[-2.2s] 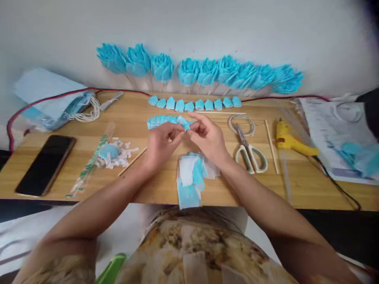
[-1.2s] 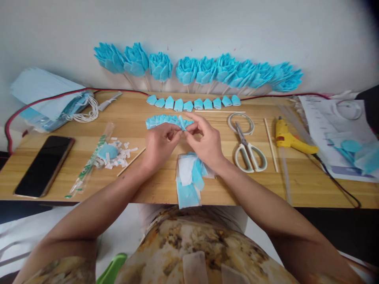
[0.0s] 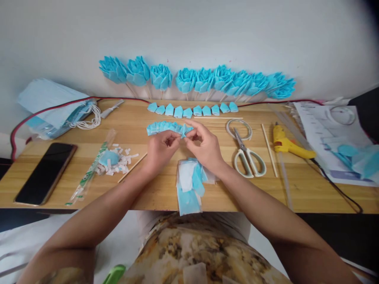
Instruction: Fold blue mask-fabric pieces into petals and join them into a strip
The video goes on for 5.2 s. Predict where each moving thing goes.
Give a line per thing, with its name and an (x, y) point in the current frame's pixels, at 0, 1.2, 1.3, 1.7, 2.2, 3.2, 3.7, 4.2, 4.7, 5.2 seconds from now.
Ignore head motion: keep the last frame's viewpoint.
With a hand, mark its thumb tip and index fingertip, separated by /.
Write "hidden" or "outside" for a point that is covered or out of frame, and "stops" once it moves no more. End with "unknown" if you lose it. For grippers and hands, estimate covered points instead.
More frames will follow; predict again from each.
folded blue fabric petal: (184, 130) (186, 123) (189, 122) (193, 141) (198, 142) (197, 140) stops
left hand: (178, 139)/(180, 141) (117, 152)/(115, 151) (114, 151)/(116, 148) (180, 139)/(182, 139) (195, 137)/(190, 142) (193, 138)/(188, 142) (194, 137)/(188, 142) (193, 137)/(193, 140) stops
right hand: (187, 140)/(183, 122) (193, 130)/(189, 117) (195, 130)/(190, 116) (202, 147)/(195, 130) (209, 142)/(199, 133) (202, 140)/(201, 145) (203, 139)/(200, 129) (204, 137)/(205, 122) (202, 139)/(203, 118) (200, 140)/(201, 119)

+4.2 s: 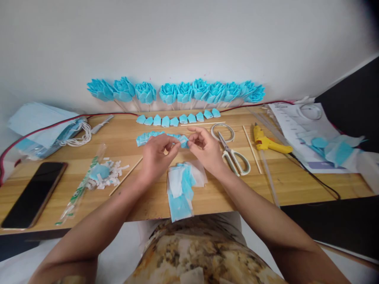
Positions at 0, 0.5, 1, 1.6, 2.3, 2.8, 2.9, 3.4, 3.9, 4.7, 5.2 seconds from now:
right hand: (187, 143)/(187, 130) (185, 145)/(184, 126) (184, 146)/(183, 127) (184, 147)/(183, 127) (185, 143)/(186, 124) (184, 144)/(184, 126) (185, 144)/(185, 125) (186, 143)/(187, 129) (184, 145)/(183, 130) (186, 144)/(183, 146) (185, 145)/(183, 149)

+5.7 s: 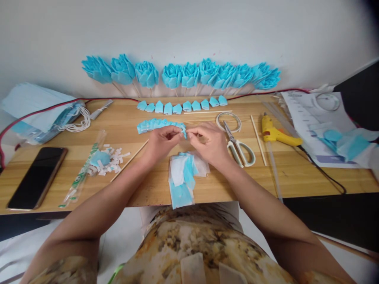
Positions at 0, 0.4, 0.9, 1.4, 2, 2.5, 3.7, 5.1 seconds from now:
folded blue fabric petal: (184, 132) (185, 132) (185, 129) (52, 72) (63, 110) (114, 116) (186, 129) (186, 129)
small white tape backing strip: hidden hidden (190, 126) (125, 139) hidden hidden hidden hidden
left hand: (184, 134)/(183, 137) (184, 134)/(182, 137) (182, 132)/(181, 134) (47, 82)/(44, 89) (59, 112)/(63, 123) (109, 124)/(111, 127) (169, 137)/(175, 137) (171, 137)/(178, 137)
right hand: (190, 133)/(186, 137) (190, 133)/(186, 138) (196, 128)/(193, 131) (131, 137)/(129, 141) (117, 146)/(109, 151) (133, 117)/(131, 120) (191, 125)/(192, 128) (190, 125)/(188, 129)

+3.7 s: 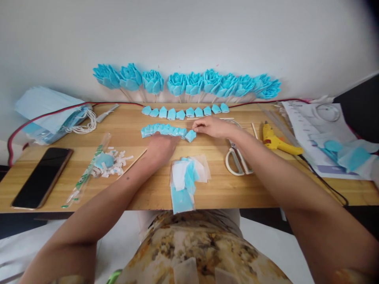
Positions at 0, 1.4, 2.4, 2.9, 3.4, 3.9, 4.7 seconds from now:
left hand: (172, 142)/(178, 142) (173, 142)/(180, 142) (173, 143)/(180, 143) (175, 143)/(181, 143) (176, 143)/(186, 139) (177, 144)/(183, 144) (175, 145)/(185, 138)
right hand: (194, 130)/(195, 134) (192, 130)/(190, 134) (201, 122)/(190, 125) (203, 145)/(189, 141) (200, 146)/(188, 142) (205, 136)/(190, 129) (212, 123)/(199, 115)

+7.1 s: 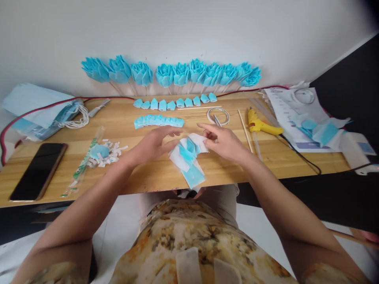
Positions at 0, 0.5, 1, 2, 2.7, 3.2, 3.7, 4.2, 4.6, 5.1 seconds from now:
blue and white fabric square: (197, 144) (198, 142) (195, 142) (205, 126) (188, 130) (184, 127) (174, 123) (177, 128) stops
pile of blue and white fabric pieces: (187, 163) (190, 163) (189, 159) (195, 152) (191, 154) stops
left hand: (178, 142)/(183, 134) (183, 141)/(192, 128) (182, 139)/(186, 119) (186, 145)/(190, 146) (183, 124)/(173, 132) (179, 125)/(174, 131) (176, 121)/(175, 126) (181, 125)/(177, 131) (178, 125)/(175, 130) (177, 124)/(173, 126)
right hand: (207, 141)/(195, 126) (205, 135)/(198, 119) (186, 132)/(180, 124) (213, 110)/(207, 106) (184, 121)/(178, 110) (188, 118)/(188, 104) (188, 123)/(184, 117) (183, 125)/(183, 124) (185, 123)/(187, 125) (185, 125)/(185, 127)

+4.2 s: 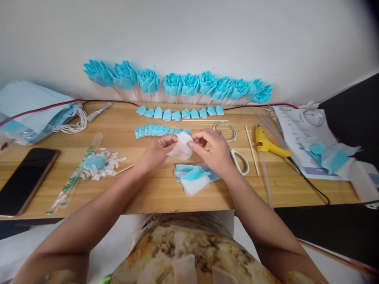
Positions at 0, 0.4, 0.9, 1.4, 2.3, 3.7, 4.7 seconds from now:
blue and white fabric square: (181, 146) (182, 147) (182, 147) (174, 139) (176, 145) (178, 157) (181, 142)
left hand: (187, 145)/(181, 149) (184, 144)/(179, 146) (182, 142)/(178, 142) (178, 137)/(173, 136) (185, 145)/(180, 145) (186, 151)/(185, 147) (180, 137)/(176, 140)
right hand: (189, 143)/(188, 141) (191, 143)/(193, 145) (190, 144)/(191, 147) (201, 145)/(201, 142) (183, 149)/(179, 145) (185, 147)/(187, 154) (194, 134)/(192, 132)

